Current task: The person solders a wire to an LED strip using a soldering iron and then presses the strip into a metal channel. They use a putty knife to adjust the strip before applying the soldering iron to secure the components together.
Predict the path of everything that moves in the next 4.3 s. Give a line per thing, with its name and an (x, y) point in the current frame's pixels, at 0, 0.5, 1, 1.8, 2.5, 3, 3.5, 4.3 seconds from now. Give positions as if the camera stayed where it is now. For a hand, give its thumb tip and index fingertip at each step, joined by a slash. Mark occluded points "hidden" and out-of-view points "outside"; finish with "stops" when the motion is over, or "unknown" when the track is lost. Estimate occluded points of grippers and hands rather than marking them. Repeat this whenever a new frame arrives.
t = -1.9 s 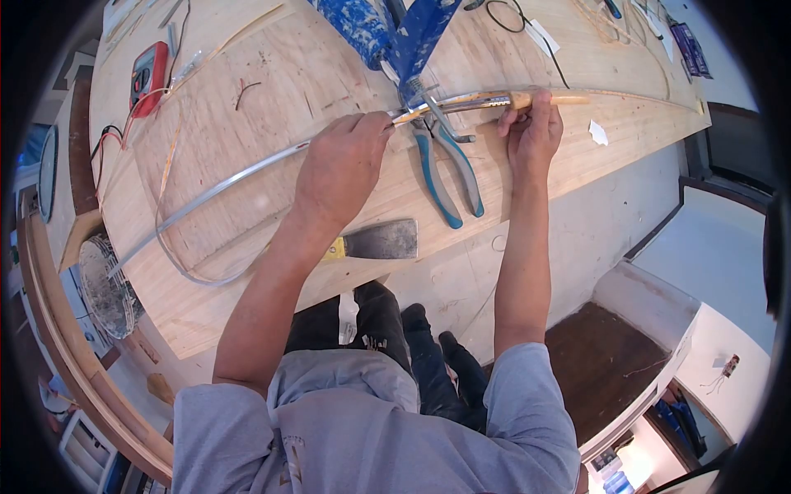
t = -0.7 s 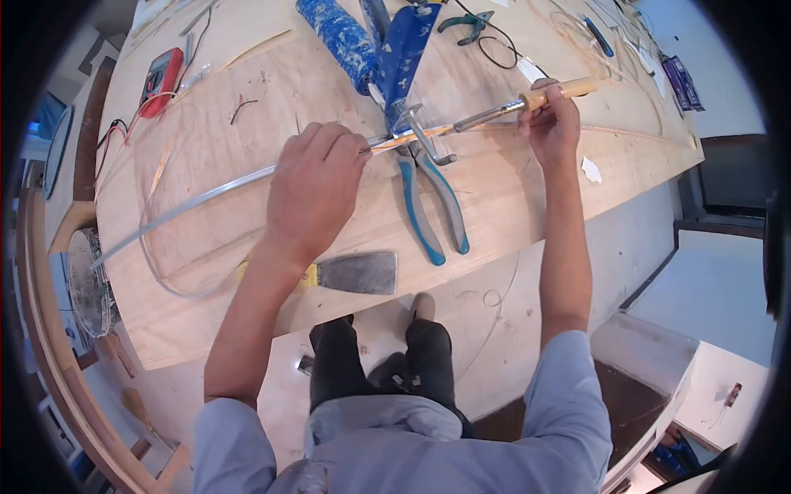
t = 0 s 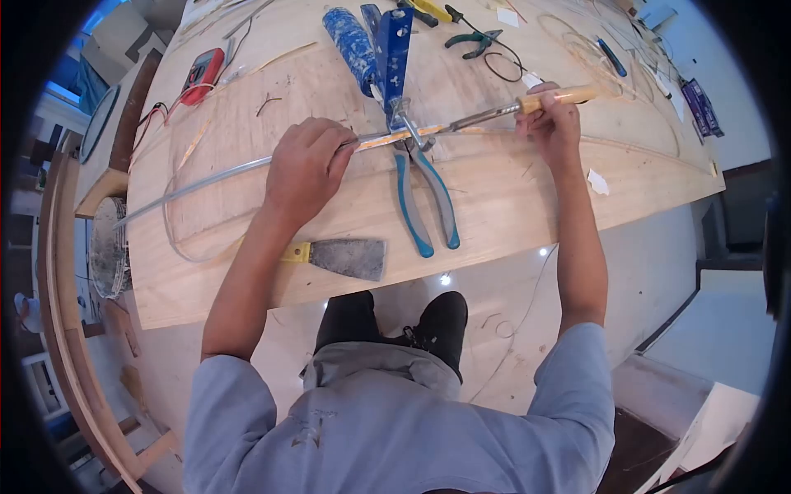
wooden-handled soldering iron: (512, 109) (490, 107) (491, 107) (482, 108) (527, 96) (619, 94) (617, 105) (505, 65)
right hand: (545, 96)/(526, 92) (527, 97)/(507, 98) (526, 100)/(502, 104) (515, 98)/(491, 104) (574, 91)/(545, 90) (640, 115)/(631, 100) (626, 114)/(621, 89) (533, 67)/(521, 60)

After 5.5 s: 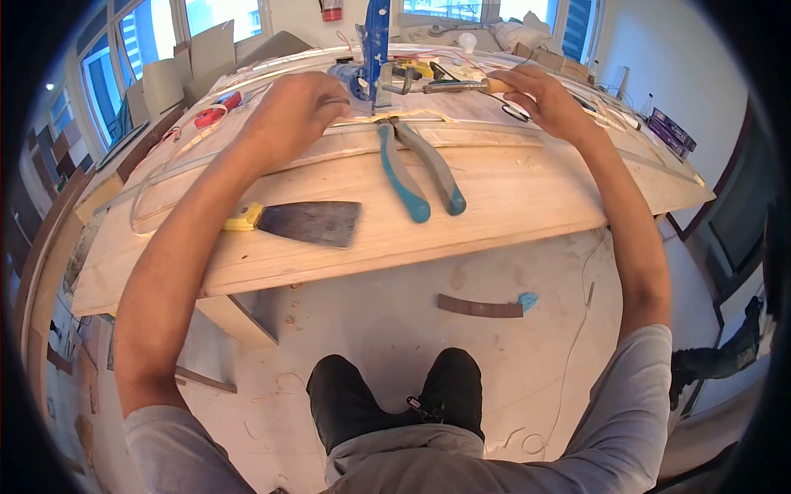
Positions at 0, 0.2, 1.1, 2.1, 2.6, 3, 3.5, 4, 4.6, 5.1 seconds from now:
wooden-handled soldering iron: (480, 85) (465, 88) (462, 93) (470, 102) stops
right hand: (509, 96)/(492, 74) (499, 99)/(480, 76) (497, 101)/(475, 80) (506, 114)/(489, 90) (502, 117)/(491, 97) stops

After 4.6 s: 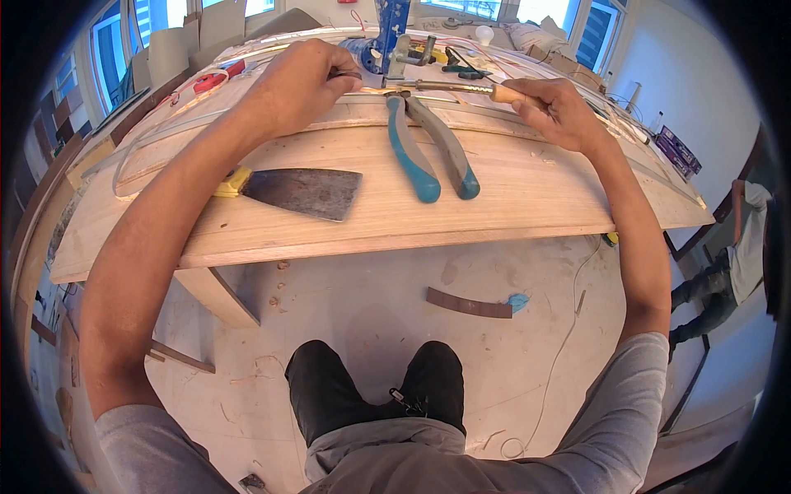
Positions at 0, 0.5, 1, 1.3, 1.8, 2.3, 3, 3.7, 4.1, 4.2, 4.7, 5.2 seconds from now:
thin solder wire: (352, 75) (352, 75) (351, 74) (352, 74) (351, 75) (351, 75) (351, 75) (337, 59) (325, 50) stops
left hand: (356, 82)/(348, 81) (355, 82)/(350, 80) (356, 82)/(347, 79) (356, 83)/(347, 81) (354, 82)/(347, 80) (354, 82)/(347, 80) (355, 82)/(346, 80) (331, 64)/(321, 65) (322, 57)/(310, 60) stops

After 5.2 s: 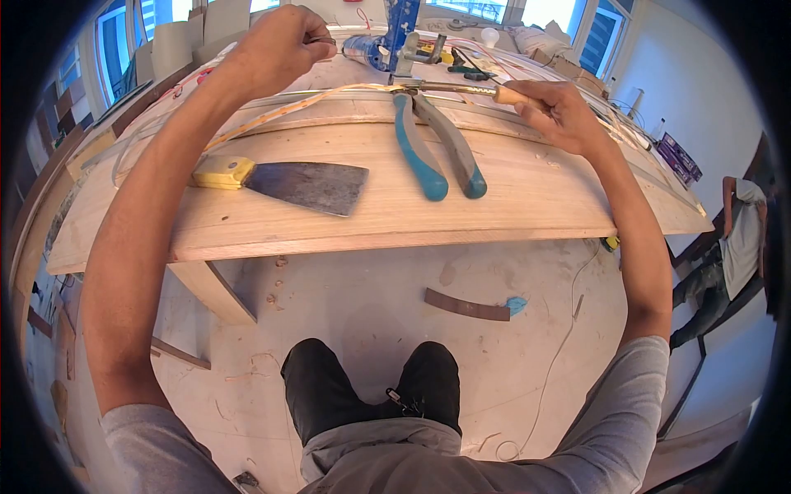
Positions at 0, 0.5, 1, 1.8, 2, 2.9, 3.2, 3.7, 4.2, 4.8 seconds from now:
wooden-handled soldering iron: (491, 93) (491, 92) (490, 91) (494, 90) (493, 90) (492, 90) (489, 86) (501, 82) (502, 88) (500, 109)
thin solder wire: (334, 46) (333, 44) (331, 44) (329, 44) (331, 45) (329, 43) (327, 41) (344, 53) (354, 65) hidden

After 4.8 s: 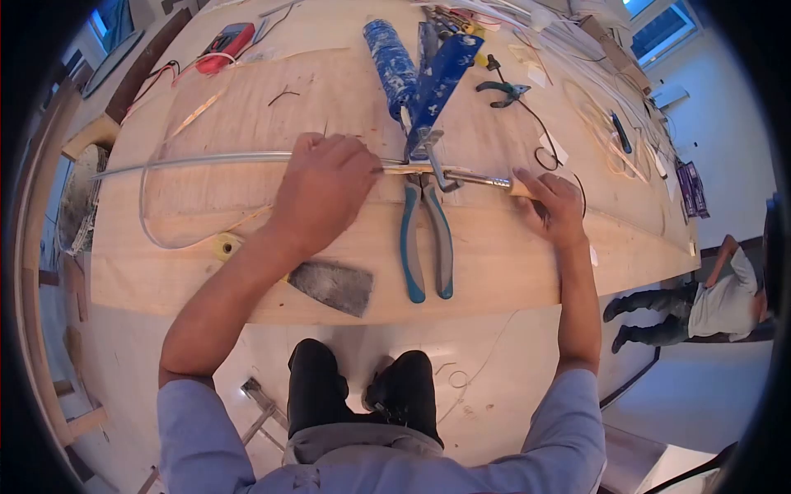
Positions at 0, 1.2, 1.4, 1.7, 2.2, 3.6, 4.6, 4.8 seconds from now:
right hand: (524, 198)/(519, 170) (512, 207)/(510, 180) stops

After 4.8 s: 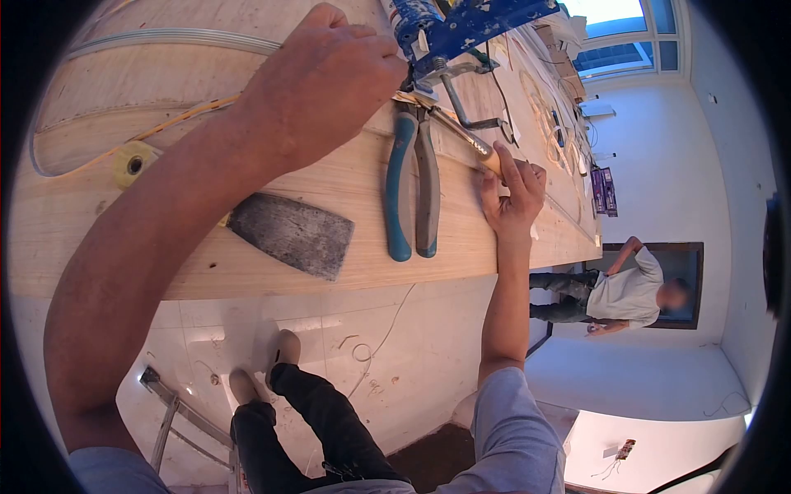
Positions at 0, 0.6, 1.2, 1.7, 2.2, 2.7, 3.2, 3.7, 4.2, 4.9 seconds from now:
left hand: (385, 89)/(385, 81) (384, 91)/(384, 83) (382, 92)/(382, 82) (382, 93)/(383, 84) (382, 95)/(382, 83) (382, 101)/(385, 89) stops

